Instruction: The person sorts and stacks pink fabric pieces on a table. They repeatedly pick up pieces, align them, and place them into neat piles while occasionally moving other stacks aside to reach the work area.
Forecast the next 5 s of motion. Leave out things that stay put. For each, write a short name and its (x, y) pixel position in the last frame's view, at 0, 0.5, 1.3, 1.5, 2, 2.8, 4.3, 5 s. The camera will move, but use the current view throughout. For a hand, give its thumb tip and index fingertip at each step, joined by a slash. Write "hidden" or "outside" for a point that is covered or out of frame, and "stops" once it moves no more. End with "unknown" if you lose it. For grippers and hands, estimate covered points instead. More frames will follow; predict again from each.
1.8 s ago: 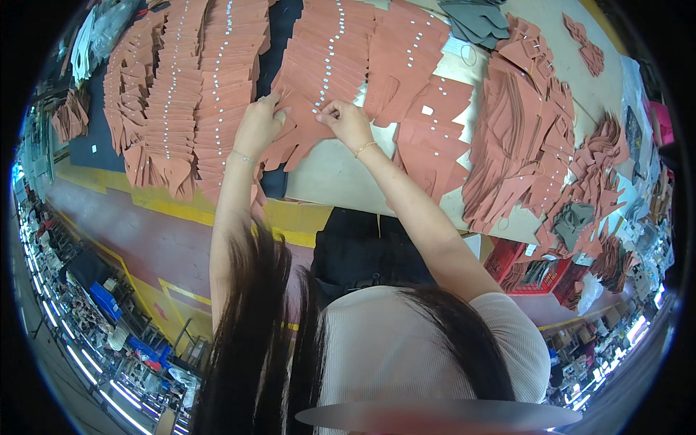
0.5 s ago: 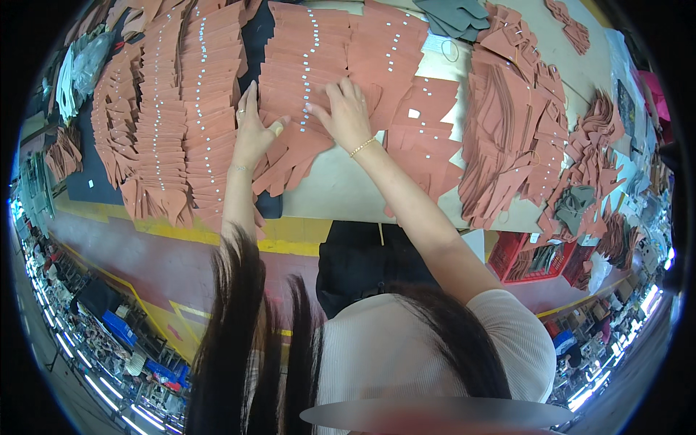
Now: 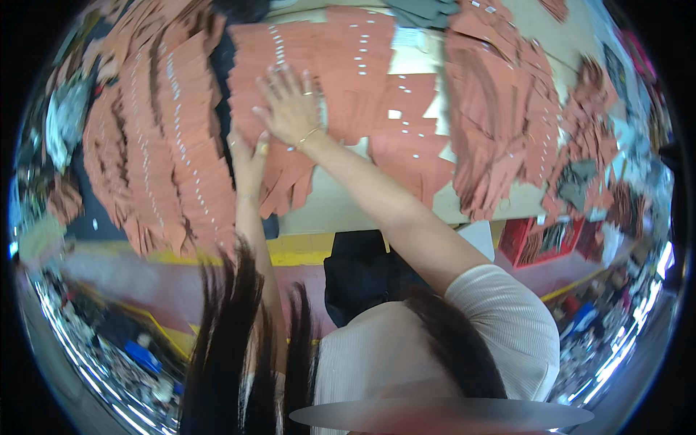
pink forked fabric piece: hidden (512, 170) (507, 168) (555, 155) (444, 240) (406, 212) (278, 172) (286, 177)
left hand: (265, 134)/(234, 118) (279, 148)/(249, 131) (394, 179)/(389, 169) (391, 181)/(390, 167) (388, 174)/(404, 158) (349, 199)/(391, 188) (256, 172)/(251, 181) (276, 163)/(260, 145)
right hand: (255, 111)/(260, 78) (439, 127)/(441, 114) (526, 160)/(522, 155) (574, 167)/(571, 158) (468, 219)/(468, 212) (447, 207)/(449, 199) (299, 153)/(303, 150) (353, 140)/(358, 129)

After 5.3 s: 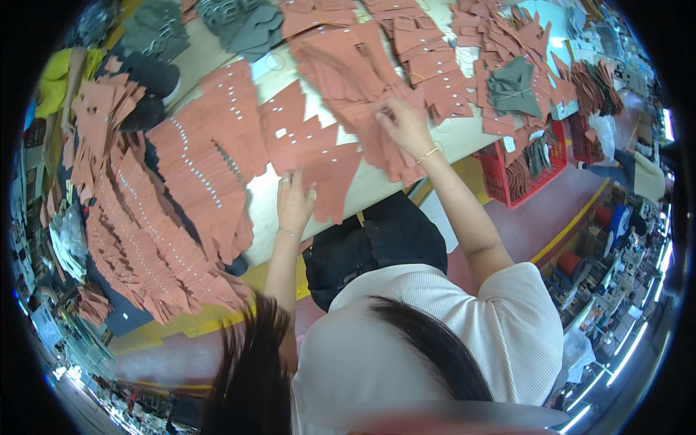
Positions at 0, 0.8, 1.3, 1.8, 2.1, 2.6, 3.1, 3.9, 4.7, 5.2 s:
pink forked fabric piece: (406, 120) (410, 115) (334, 224) (327, 178) (347, 178) stops
thick stack of pink fabric pieces: (343, 65) (343, 65) (343, 65) (343, 65) (343, 65) (343, 67) (343, 67) (345, 65) (333, 170) (302, 207)
left hand: (312, 186)/(299, 167) (307, 186)/(290, 178) (272, 189)/(289, 192) (309, 197)/(300, 197) (302, 192)/(290, 191) (333, 111)/(327, 108) (318, 141)/(314, 139) (314, 166)/(308, 160) (354, 200)/(310, 174) (311, 235)/(302, 227)
right hand: (380, 115)/(379, 108) (430, 118)/(426, 112) (354, 204)/(355, 197) (347, 171)/(348, 163) (344, 132)/(342, 118) (351, 39)/(358, 40) (356, 49)/(370, 29) (352, 56)/(327, 26) (357, 167)/(332, 128) (327, 184)/(326, 179)

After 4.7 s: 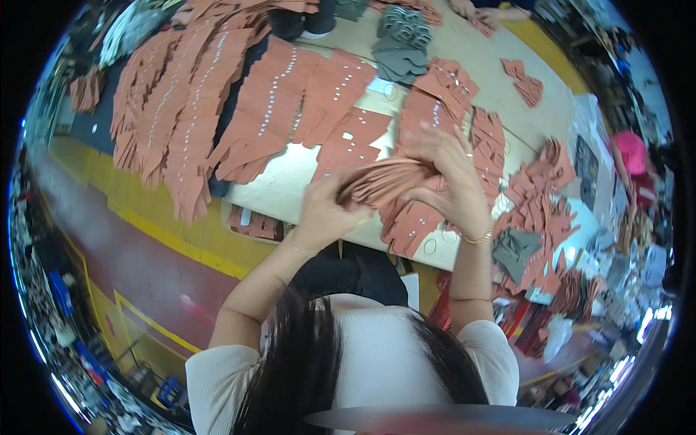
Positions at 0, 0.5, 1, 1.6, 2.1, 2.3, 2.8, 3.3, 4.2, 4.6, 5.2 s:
thick stack of pink fabric pieces: (386, 181) (336, 186) (299, 170) (349, 209) (353, 228) (356, 227) (373, 254) (417, 266) (415, 205) stops
small stack of pink fabric pieces: hidden hidden hidden hidden hidden hidden (347, 230) (347, 221) (334, 206) (331, 209) (302, 207)
left hand: (375, 213)/(365, 171) (318, 211)/(327, 196) (289, 198)/(280, 165) (335, 228)/(330, 191) (343, 247)/(347, 203) (344, 238)/(352, 205) (363, 222)/(366, 215) (341, 208)/(348, 201) (320, 195)/(321, 187) (320, 195)/(321, 189) (284, 199)/(286, 192)
right hand: (406, 191)/(419, 155) (367, 188)/(369, 185) (348, 210)/(349, 211) (395, 235)/(416, 200) (365, 252)/(371, 189) (368, 253)/(378, 188) (384, 254)/(385, 233) (422, 277)/(419, 248) (441, 202)/(449, 189) stops

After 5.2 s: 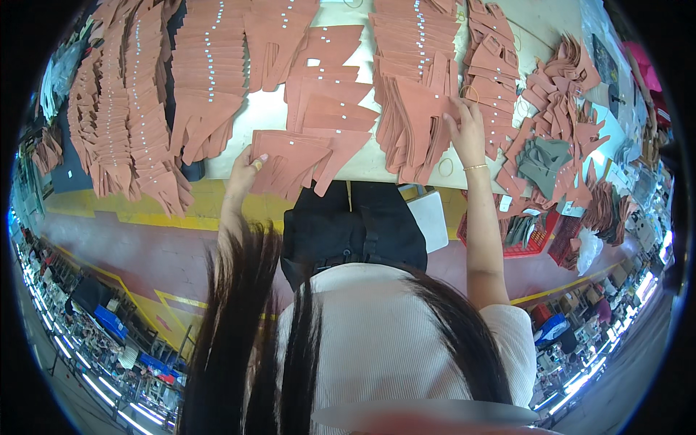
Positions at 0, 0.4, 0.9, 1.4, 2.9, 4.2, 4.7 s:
left hand: (266, 155)/(267, 144) (267, 152)/(264, 145) (266, 154)/(254, 139) (267, 154)/(257, 137) stops

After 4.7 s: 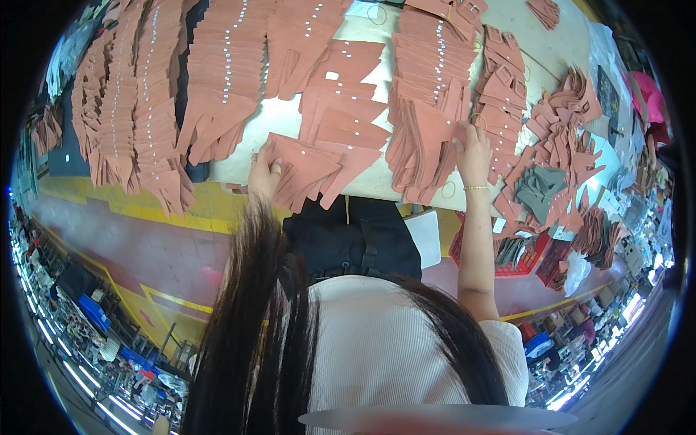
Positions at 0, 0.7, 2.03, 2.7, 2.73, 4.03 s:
pink forked fabric piece: (435, 127) (435, 127) (407, 185) (289, 154) (287, 155) (254, 166)
pink forked fabric piece: hidden (357, 57) (357, 57) (352, 57) (350, 56) (281, 150)
left hand: (277, 160)/(268, 139) (276, 160)/(268, 139) (372, 180)/(370, 138) (283, 158)/(290, 151) (281, 156)/(289, 149) (225, 158)/(262, 135)
right hand: (455, 142)/(461, 123) (456, 141)/(461, 123) (422, 178)/(415, 167) (363, 57)/(368, 49) (363, 57)/(368, 50) (322, 138)/(332, 131)

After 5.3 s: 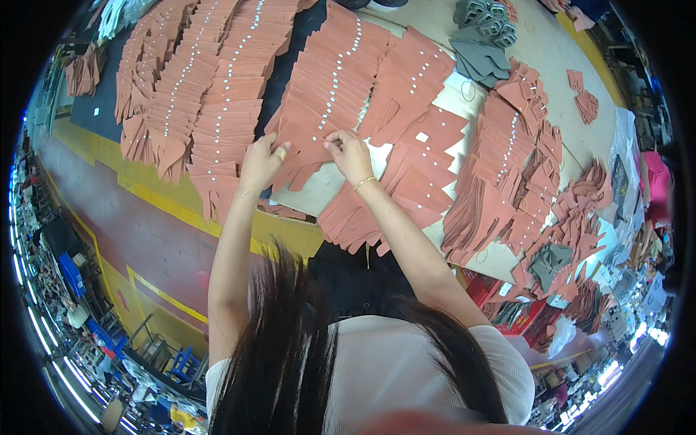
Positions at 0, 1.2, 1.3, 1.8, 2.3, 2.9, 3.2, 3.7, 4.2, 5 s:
pink forked fabric piece: (298, 146) (314, 148) stops
pink forked fabric piece: hidden hidden hidden hidden hidden hidden hidden (367, 205) (367, 205) (368, 221)
left hand: (288, 144)/(278, 146) (311, 161)/(303, 146) (329, 173)/(324, 159) (370, 185)/(372, 171) (383, 189)/(383, 176) (373, 190)/(374, 177) (372, 192)/(373, 180) (344, 188)/(344, 175) (349, 192)/(339, 178) (359, 215)/(355, 210)
right hand: (327, 145)/(330, 143) (493, 201)/(497, 196) (500, 209)/(504, 202) stops

